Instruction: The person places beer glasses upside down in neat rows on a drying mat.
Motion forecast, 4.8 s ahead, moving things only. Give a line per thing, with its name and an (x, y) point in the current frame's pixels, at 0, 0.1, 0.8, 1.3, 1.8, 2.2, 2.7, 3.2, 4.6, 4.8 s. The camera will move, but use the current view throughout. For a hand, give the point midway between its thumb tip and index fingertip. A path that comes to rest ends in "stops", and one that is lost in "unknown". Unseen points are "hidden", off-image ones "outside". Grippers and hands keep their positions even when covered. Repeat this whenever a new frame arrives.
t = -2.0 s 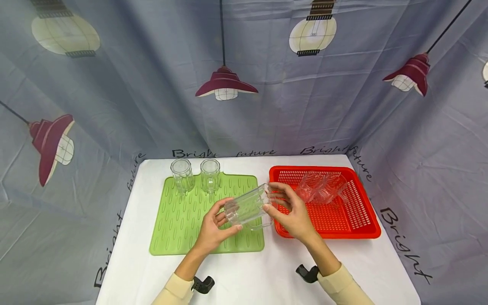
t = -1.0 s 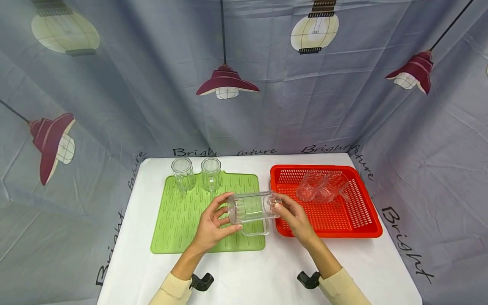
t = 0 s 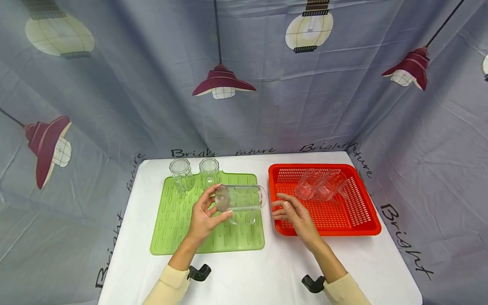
clear glass beer mug: (240, 198) (237, 197) (237, 181) (238, 180) (239, 180) (239, 179) (240, 176) stops
left hand: (232, 199) (231, 197) (238, 180) (242, 176) (245, 176) (244, 174) (245, 171) (245, 169) (214, 197) (210, 204)
right hand: (286, 200) (290, 200) (300, 210) (303, 213) (306, 215) (306, 215) (306, 216) (308, 216) (324, 193) (326, 186)

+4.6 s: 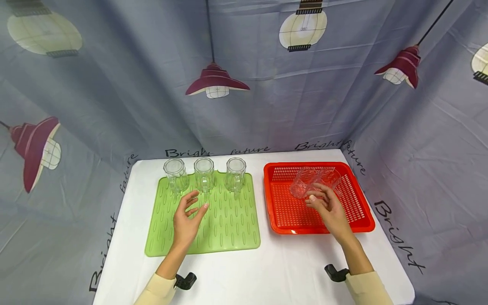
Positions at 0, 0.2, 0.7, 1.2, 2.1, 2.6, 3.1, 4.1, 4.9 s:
clear glass beer mug: (303, 183) (303, 183) (303, 182) (304, 183) (304, 183) (304, 182) (302, 182) (291, 187) (268, 194)
left hand: (209, 197) (205, 204) (198, 214) (196, 218) (201, 220) (202, 219) unknown
right hand: (319, 191) (321, 184) (315, 173) (311, 171) (314, 174) (314, 175) (310, 176) (300, 179) (279, 187)

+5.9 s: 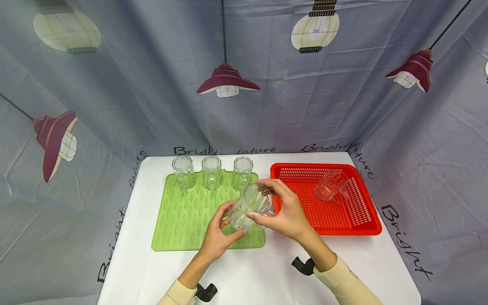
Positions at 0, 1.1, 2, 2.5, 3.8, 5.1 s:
clear glass beer mug: (250, 207) (249, 210) (252, 208) (251, 209) (193, 198) (183, 199)
left hand: (248, 216) (244, 218) (241, 215) (238, 214) (193, 193) (187, 193)
right hand: (259, 199) (267, 199) (277, 196) (275, 199) (286, 202) (288, 202)

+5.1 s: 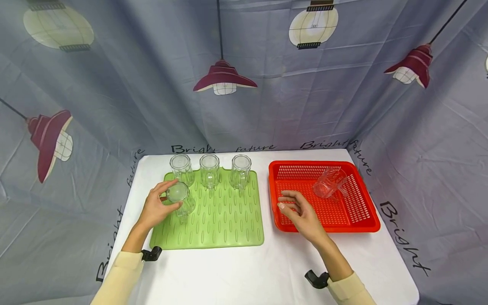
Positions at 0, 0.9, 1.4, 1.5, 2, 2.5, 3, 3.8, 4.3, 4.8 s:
left hand: (185, 192) (184, 188) (190, 195) (190, 198) (198, 208) (202, 214) stops
right hand: (286, 200) (286, 199) (293, 196) (296, 194) (308, 187) (323, 179) (330, 176) (342, 174) stops

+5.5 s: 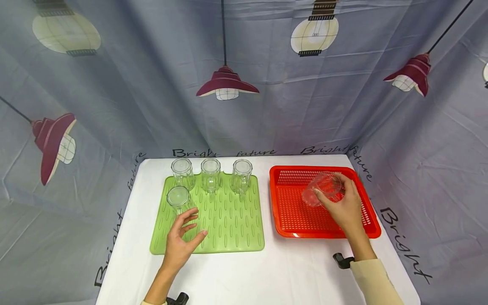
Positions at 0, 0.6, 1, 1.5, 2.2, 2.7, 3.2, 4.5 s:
clear glass beer mug: (321, 190) (306, 191) (294, 196) (275, 201) (251, 212) (243, 218) (245, 217) (243, 213)
left hand: (207, 221) (212, 220) (215, 218) (220, 218) (235, 222) (246, 226) (243, 226) (231, 220)
right hand: (332, 183) (317, 186) (304, 190) (284, 196) (257, 208) (249, 214) (257, 208) (269, 205)

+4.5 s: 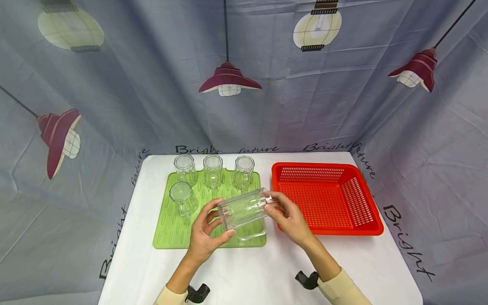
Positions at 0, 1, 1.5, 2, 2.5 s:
clear glass beer mug: (245, 209) (227, 201) (228, 199) (231, 198) (234, 197)
left hand: (233, 216) (230, 197) (236, 194) (239, 193) (243, 191)
right hand: (271, 202) (277, 204) (281, 204) stops

